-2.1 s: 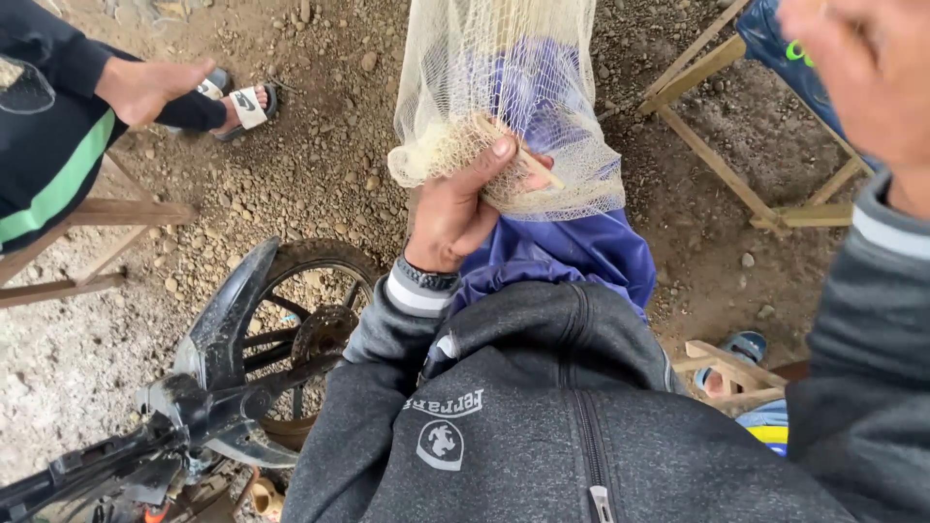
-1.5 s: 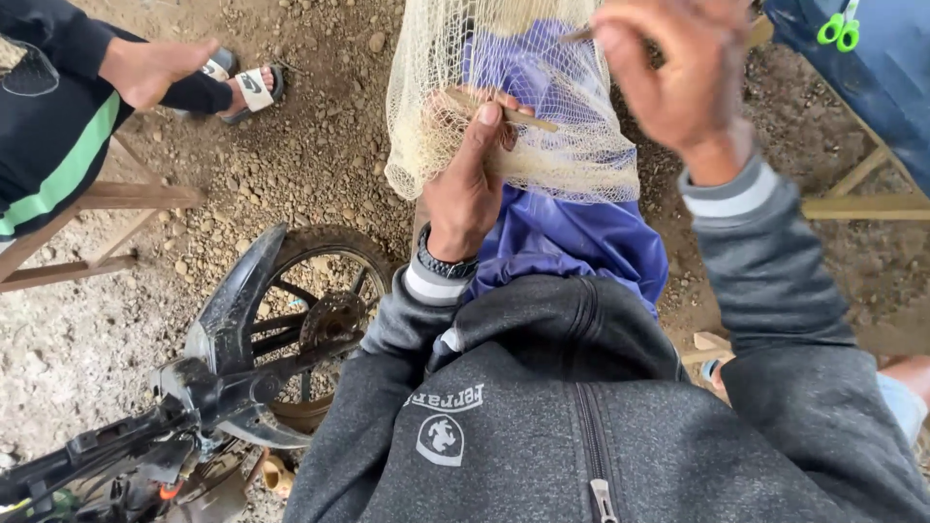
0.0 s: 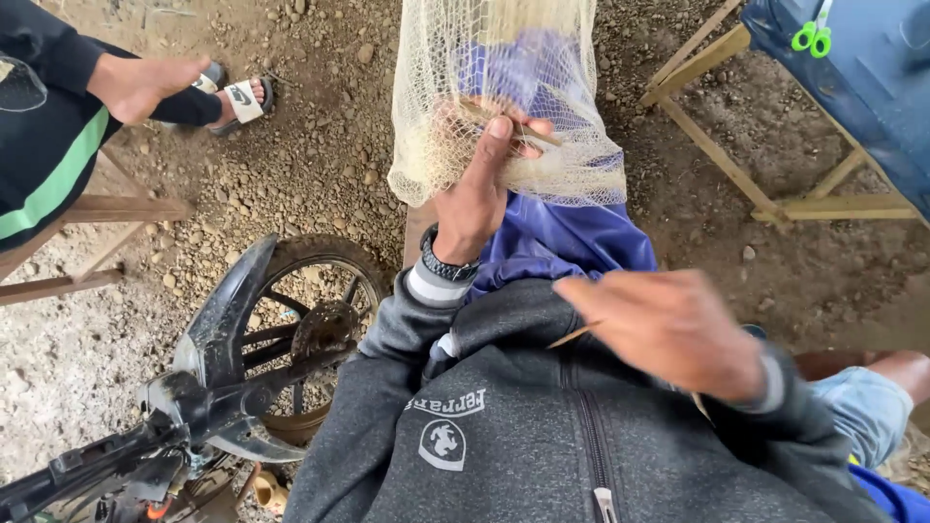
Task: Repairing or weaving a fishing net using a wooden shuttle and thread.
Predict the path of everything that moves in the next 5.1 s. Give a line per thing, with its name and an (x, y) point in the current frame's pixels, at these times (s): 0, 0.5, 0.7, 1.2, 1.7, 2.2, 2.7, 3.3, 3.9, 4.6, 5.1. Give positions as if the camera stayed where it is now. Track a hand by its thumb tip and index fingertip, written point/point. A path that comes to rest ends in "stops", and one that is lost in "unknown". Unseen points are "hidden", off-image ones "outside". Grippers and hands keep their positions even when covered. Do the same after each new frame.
cream mesh fishing net: (501, 105) (504, 111) (498, 113) (501, 113) (500, 117) (489, 113) (486, 112) (496, 111) (508, 128) (511, 116) (515, 118)
wooden netting shuttle with thread: (581, 331) (573, 347) (570, 354) (520, 393) (632, 66) (538, 129) (537, 130) (547, 239) (554, 317) (544, 360) (600, 147)
flat bamboo mesh gauge stick: (511, 123) (525, 155) (516, 156) (517, 164) (486, 158) (480, 160) (485, 155) (516, 141) (514, 180) (520, 158) (532, 168)
left hand: (499, 127)/(537, 122) (547, 175)/(574, 152) (519, 170)/(556, 166) (532, 207)/(538, 206) (490, 165)/(514, 167) (480, 157)/(507, 154) (491, 153)/(522, 165) (515, 152)/(552, 165) (510, 175)/(528, 178) (551, 190)/(564, 165) (525, 164)/(552, 163)
right hand: (583, 305)/(564, 290) (552, 278)/(526, 260) (566, 332)/(538, 321) (516, 382)/(504, 334) (677, 47)/(661, 37) (545, 126)/(533, 116) (552, 153)/(529, 116) (630, 232)/(636, 179) (552, 266)/(520, 256) (524, 355)/(517, 273) (644, 125)/(631, 111)

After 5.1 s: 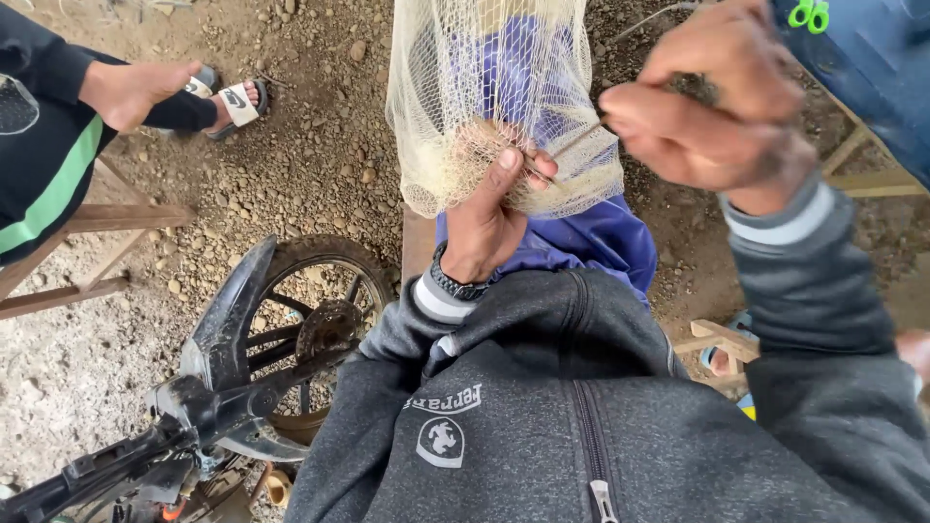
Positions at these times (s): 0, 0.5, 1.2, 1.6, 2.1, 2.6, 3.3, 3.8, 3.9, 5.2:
cream mesh fishing net: (501, 110) (487, 111) (490, 109) (493, 111) (495, 104) (478, 93) stops
wooden netting shuttle with thread: (584, 135) (544, 129) (651, 214) (518, 325) hidden hidden (520, 80) (514, 85) (513, 84) hidden
flat bamboo mesh gauge stick: (520, 160) (514, 164) (514, 145) (508, 155) (510, 141) (474, 104) (485, 115) (485, 118) (484, 117) (497, 114)
left hand: (514, 156)/(540, 154) (514, 160)/(537, 167) (507, 144)/(542, 158) (501, 147)/(539, 161) (494, 143)/(515, 131) (451, 113)/(477, 100) (472, 123)/(497, 107) (472, 118)/(496, 116) (473, 117)/(499, 119) (480, 105)/(518, 103)
right hand: (628, 111)/(614, 97) (569, 148)/(550, 113) (678, 229)/(664, 186) (526, 298)/(503, 281) (710, 44)/(711, 42) outside/(637, 24) (526, 70)/(525, 73) (518, 80)/(517, 77) (520, 80)/(516, 79) (869, 192)/(831, 157)

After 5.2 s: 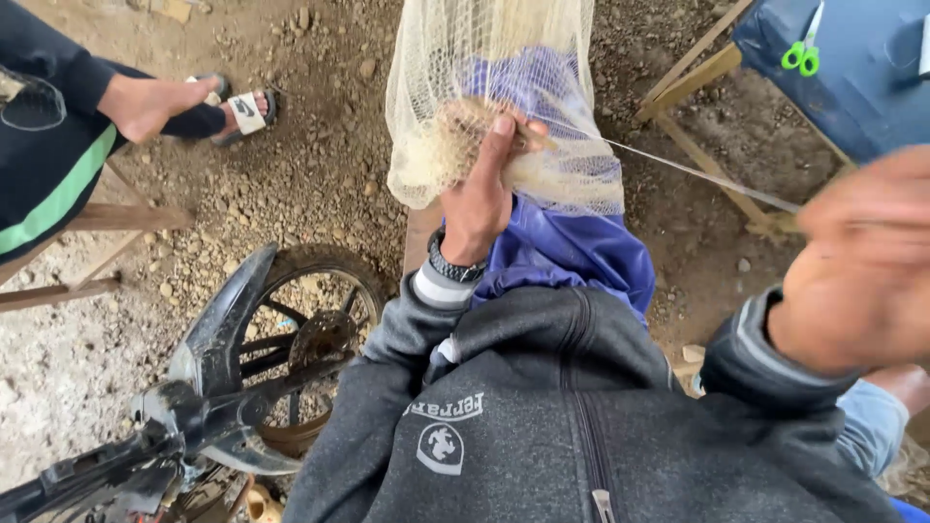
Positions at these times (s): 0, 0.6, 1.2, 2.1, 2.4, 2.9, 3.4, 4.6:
cream mesh fishing net: (498, 108) (524, 110) (509, 119) (505, 119) (502, 119) (500, 116) (506, 116) (508, 113)
wooden netting shuttle with thread: hidden (588, 237) (538, 386) (572, 131) (560, 138) (552, 148) (661, 243) (647, 94)
flat bamboo mesh gauge stick: (514, 128) (553, 148) (514, 164) (510, 162) (512, 164) (516, 163) (505, 141) (510, 154)
left hand: (499, 118)/(536, 118) (563, 149)/(590, 136) (534, 173)/(567, 162) (510, 165)/(536, 172) (514, 167)/(539, 184) (525, 172)/(547, 181) (508, 163)/(544, 149) (510, 157)/(539, 156)
right hand: (879, 217)/(841, 182) (603, 220)/(579, 206) (531, 349)/(501, 307) (579, 129)/(594, 118) (567, 137)/(574, 124) (581, 170)/(570, 125) (704, 247)/(679, 214) (692, 97)/(677, 53)

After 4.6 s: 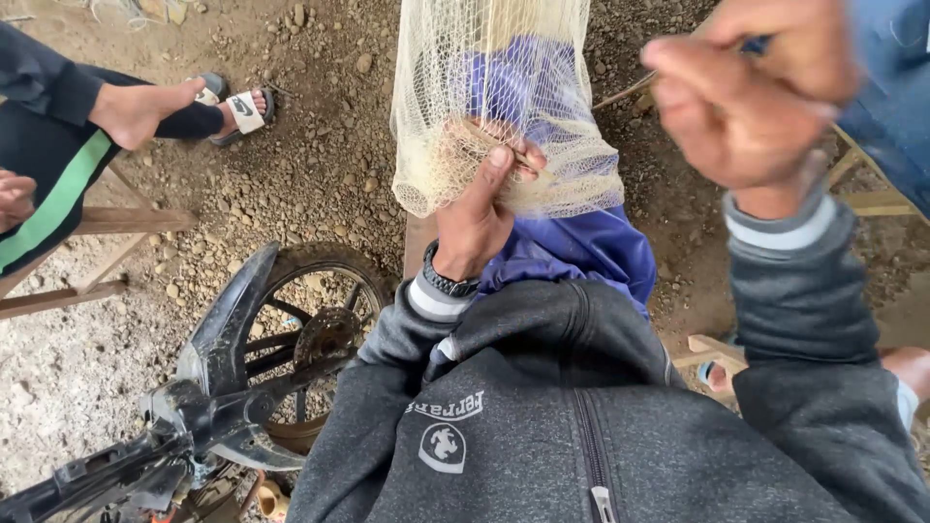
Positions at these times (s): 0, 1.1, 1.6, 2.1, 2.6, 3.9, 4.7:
cream mesh fishing net: (498, 110) (496, 107) (498, 123) (502, 118) (493, 105) (520, 103) (506, 111)
wooden netting shuttle with thread: (634, 87) (706, 278) (517, 330) (640, 84) (565, 77) (584, 232) (598, 303)
flat bamboo mesh gauge stick: (501, 151) (515, 133) (498, 162) (524, 155) (488, 118) (536, 119) (508, 136)
left hand: (501, 154)/(531, 153) (513, 148)/(557, 152) (507, 160)/(539, 168) (507, 150)/(540, 142) (470, 125)/(511, 120) (532, 124)/(566, 120) (508, 147)/(536, 145)
right hand: (678, 89)/(663, 45) (679, 280)/(687, 292) (528, 307)/(507, 283) (718, 25)/(711, 66) (579, 63)/(584, 63) (596, 216)/(579, 191) (586, 275)/(554, 249)

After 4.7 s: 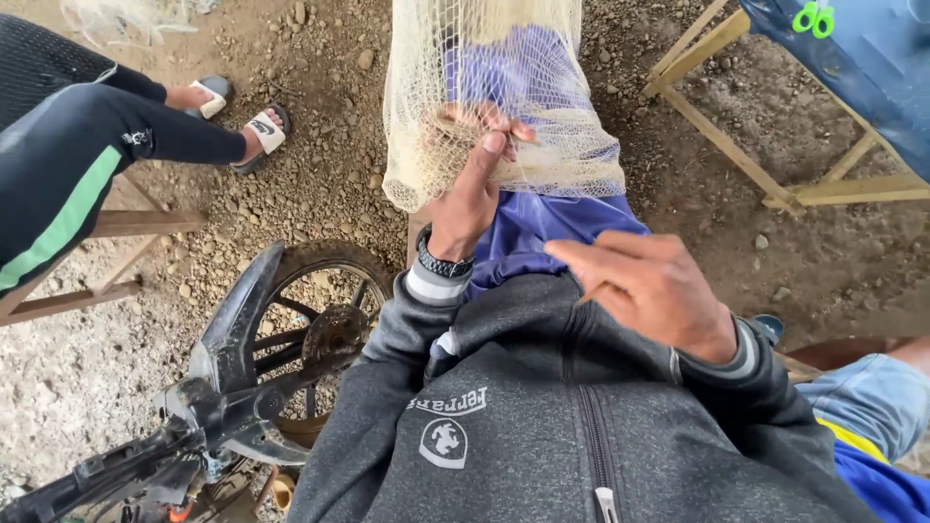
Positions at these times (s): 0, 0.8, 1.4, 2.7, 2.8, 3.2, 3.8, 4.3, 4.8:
wooden netting shuttle with thread: (589, 296) (567, 103) (532, 123) (515, 345) (495, 343) (589, 98) (538, 128) (524, 195) (526, 242)
flat bamboo mesh gauge stick: (497, 129) (478, 137) (486, 136) (496, 146) (508, 149) (494, 147) (502, 152) (504, 147) (485, 134)
left hand: (497, 141)/(527, 138) (489, 140)/(512, 141) (491, 139)/(514, 148) (526, 167)/(557, 153) (539, 181)/(557, 160) (493, 152)/(517, 151) (499, 154)/(522, 168) (510, 157)/(553, 167) (496, 150)/(537, 163)
right hand: (576, 268)/(542, 243) (585, 102)/(580, 89) (544, 123)/(539, 111) (503, 325)/(487, 269) (486, 368)/(473, 271) (601, 89)/(597, 71) (562, 153)/(554, 114) (508, 234)/(509, 261) (605, 206)/(613, 175)

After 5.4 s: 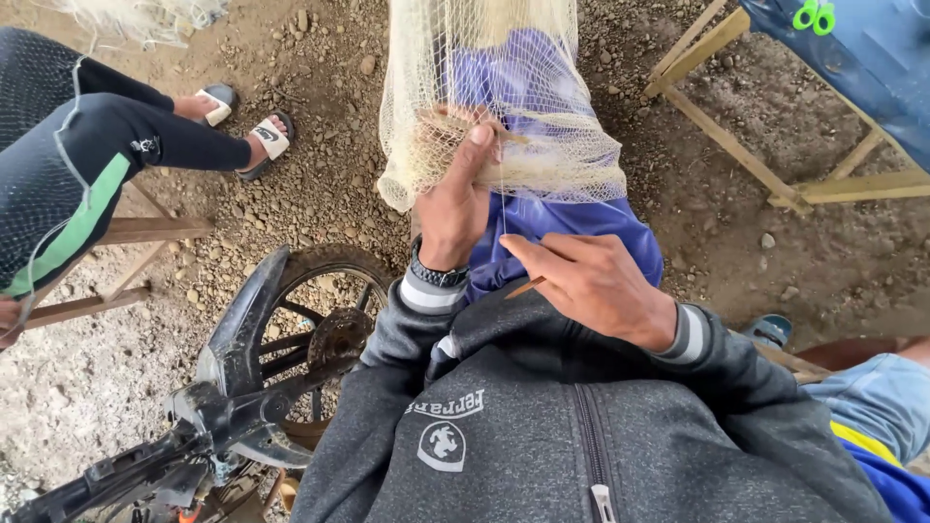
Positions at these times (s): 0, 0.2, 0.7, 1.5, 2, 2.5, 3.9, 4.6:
cream mesh fishing net: (494, 105) (495, 106) (487, 82) (494, 80) (491, 74) (474, 72) (530, 107) (501, 124)
wooden netting shuttle with thread: (529, 286) (517, 275) (558, 114) hidden hidden (574, 126) (605, 187) (524, 192)
flat bamboo mesh gauge stick: (480, 126) (484, 127) (500, 93) (459, 79) (472, 74) (511, 77) hidden hidden
left hand: (492, 142)/(512, 123) (479, 132)/(496, 118) (501, 111)/(537, 99) (451, 79)/(468, 82) (472, 86)/(502, 78) (505, 87)/(511, 65) (631, 225)/(652, 193) (468, 207)/(477, 201)
right hand: (529, 256)/(500, 239) (519, 251)/(495, 231) (544, 118)/(545, 100) (495, 127)/(484, 111) (505, 99)/(511, 110) (545, 104)/(548, 120) (663, 198)/(645, 190) (554, 188)/(546, 193)

